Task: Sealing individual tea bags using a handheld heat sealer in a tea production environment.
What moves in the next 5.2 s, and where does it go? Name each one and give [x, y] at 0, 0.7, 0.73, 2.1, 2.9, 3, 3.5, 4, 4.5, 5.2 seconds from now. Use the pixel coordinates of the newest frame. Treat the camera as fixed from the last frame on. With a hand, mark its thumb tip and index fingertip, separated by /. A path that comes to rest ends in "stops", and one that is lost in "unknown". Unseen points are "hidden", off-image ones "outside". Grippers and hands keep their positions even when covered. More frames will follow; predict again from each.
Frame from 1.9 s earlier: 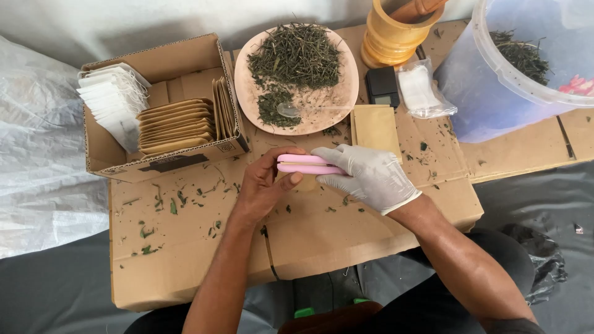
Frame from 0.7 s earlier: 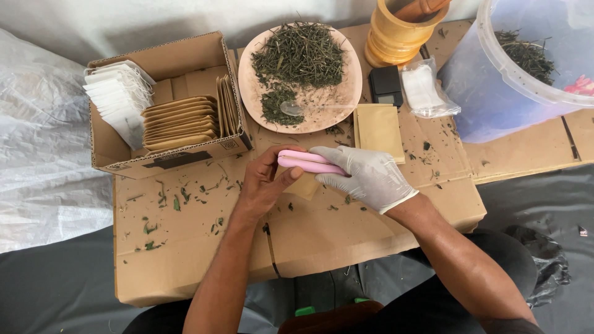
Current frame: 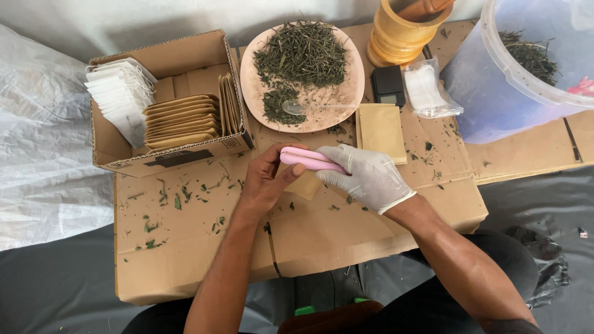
left hand: [307, 168]/[304, 147] [304, 163]/[306, 152] [305, 162]/[307, 151] [310, 159]/[309, 158] [314, 162]/[310, 159] [314, 161]/[310, 161] [308, 159]/[307, 163] [300, 152]/[310, 157] [291, 149]/[309, 157] [292, 150]/[309, 158]
right hand: [318, 178]/[318, 153] [319, 169]/[321, 144] [319, 168]/[321, 144] [313, 170]/[314, 148] [315, 169]/[315, 149] [314, 168]/[316, 149] [313, 170]/[315, 147] [316, 166]/[318, 143] stops

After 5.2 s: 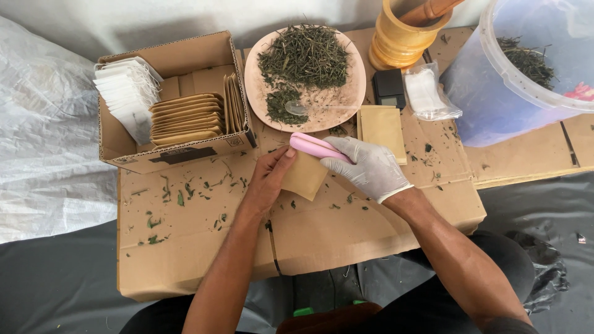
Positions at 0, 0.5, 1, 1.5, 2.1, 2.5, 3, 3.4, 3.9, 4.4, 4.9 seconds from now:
pink handheld heat sealer: [329, 151] [328, 151] [323, 159] [326, 156] [327, 157] [329, 156] [329, 154] [331, 156] [397, 126] [439, 138] [433, 148]
brown paper sachet: [304, 173] [304, 172] [303, 176] [304, 176] [305, 176] [306, 175] [305, 172] [306, 173] [304, 163] stops
left hand: [294, 148]/[311, 156] [293, 147]/[312, 151] [304, 162]/[304, 139] [303, 161]/[302, 137] [304, 163]/[305, 146] [298, 157]/[302, 153] [298, 152]/[305, 150] [296, 153]/[304, 151] [290, 145]/[297, 141] stops
right hand: [317, 163]/[320, 139] [317, 163]/[321, 139] [318, 172]/[319, 150] [321, 170]/[322, 149] [320, 169]/[323, 149] [320, 166]/[321, 149] [319, 166]/[321, 145] [320, 172]/[322, 147] [385, 141]/[396, 113] [430, 149]/[441, 126] [421, 156]/[439, 136]

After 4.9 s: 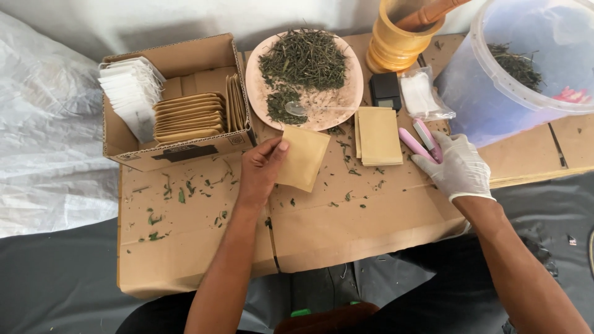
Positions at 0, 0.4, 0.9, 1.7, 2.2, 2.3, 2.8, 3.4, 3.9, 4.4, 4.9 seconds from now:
brown paper sachet: [302, 159] [293, 151] [291, 137] [304, 161] [226, 101] [185, 58] [195, 83] [198, 90] [201, 93] hidden hidden
left hand: [287, 146]/[293, 137] [274, 139]/[273, 159] [266, 145]/[273, 137] [299, 169]/[305, 161] [211, 98]/[216, 95] [159, 48]/[167, 43] [183, 70]/[183, 74] [185, 86]/[191, 89] [182, 78]/[184, 95] [211, 73]/[200, 89] [214, 88]/[203, 101]
right hand: [415, 157]/[432, 138] [406, 142]/[417, 128] [325, 145]/[325, 140] [322, 164]/[320, 159] [328, 150]/[323, 127] [331, 154]/[328, 135] [320, 164]/[315, 154] [316, 163]/[309, 156] stops

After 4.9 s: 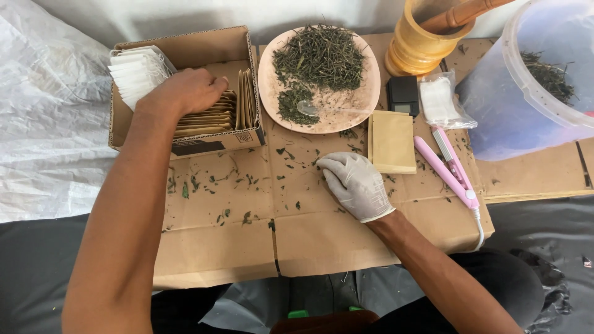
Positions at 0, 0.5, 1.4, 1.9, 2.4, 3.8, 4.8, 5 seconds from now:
white tea bag: hidden hidden hidden hidden hidden [134, 71] [312, 158] [314, 156]
left hand: [224, 83]/[212, 96] [224, 73]/[210, 91] [219, 71]/[210, 97] [122, 71]/[123, 63] [146, 99]/[134, 88] [97, 54]/[113, 41] [302, 136]/[304, 138] [313, 133]/[308, 144]
right hand: [326, 171]/[318, 163] [326, 171]/[319, 162] [326, 170]/[318, 163] [324, 170]/[317, 162] [325, 170]/[317, 163] [324, 170]/[316, 163] [340, 158]/[346, 120] [320, 194]/[340, 122]

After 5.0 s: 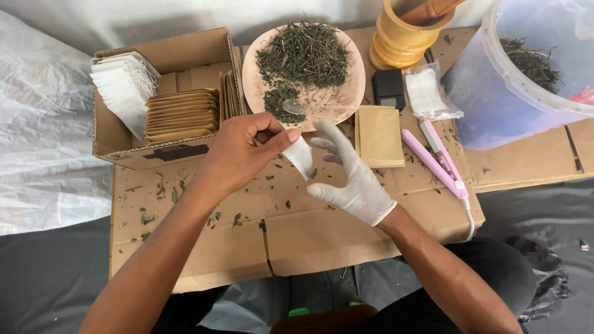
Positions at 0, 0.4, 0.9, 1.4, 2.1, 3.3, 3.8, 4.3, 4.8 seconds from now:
white tea bag: [297, 155] [307, 153] [310, 157] [306, 157] [314, 166] [310, 156] [320, 155] [305, 150] [301, 149]
left hand: [294, 133]/[291, 144] [302, 131]/[290, 142] [303, 157]/[301, 147] [303, 156]/[299, 150] [313, 173]/[310, 161] [313, 164]/[308, 151] [309, 158]/[310, 149] [288, 158]/[293, 144] [284, 158]/[289, 144]
right hand: [305, 192]/[323, 119] [306, 175]/[306, 146] [317, 173]/[299, 169] [322, 163]/[320, 158] [323, 157]/[323, 151] [323, 152]/[328, 134] [348, 152]/[345, 135] [431, 173]/[455, 149] [428, 170]/[446, 155]

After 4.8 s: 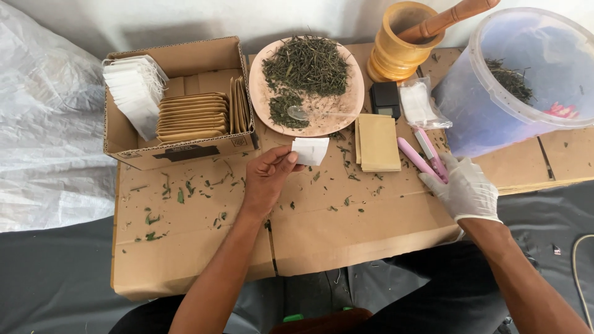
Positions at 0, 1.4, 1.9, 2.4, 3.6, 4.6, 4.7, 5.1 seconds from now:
pink handheld heat sealer: [428, 161] [356, 170] [358, 171] [357, 172] [348, 168] [349, 169] [350, 167] [356, 163]
white tea bag: [310, 151] [332, 167] [333, 168] [330, 182] [320, 171] [322, 171] [324, 169] [328, 164]
left hand: [294, 159]/[298, 147] [314, 173]/[321, 166] [316, 176]/[324, 169] [316, 181]/[324, 167] [321, 184]/[321, 163] [323, 183]/[321, 157] [326, 182]/[321, 152] [318, 173]/[319, 155]
right hand: [423, 174]/[438, 160] [346, 190]/[350, 161] [345, 188]/[349, 165] [344, 188]/[345, 167] [333, 187]/[333, 168] [333, 188]/[335, 169] [335, 184]/[336, 166] [340, 179]/[341, 161]

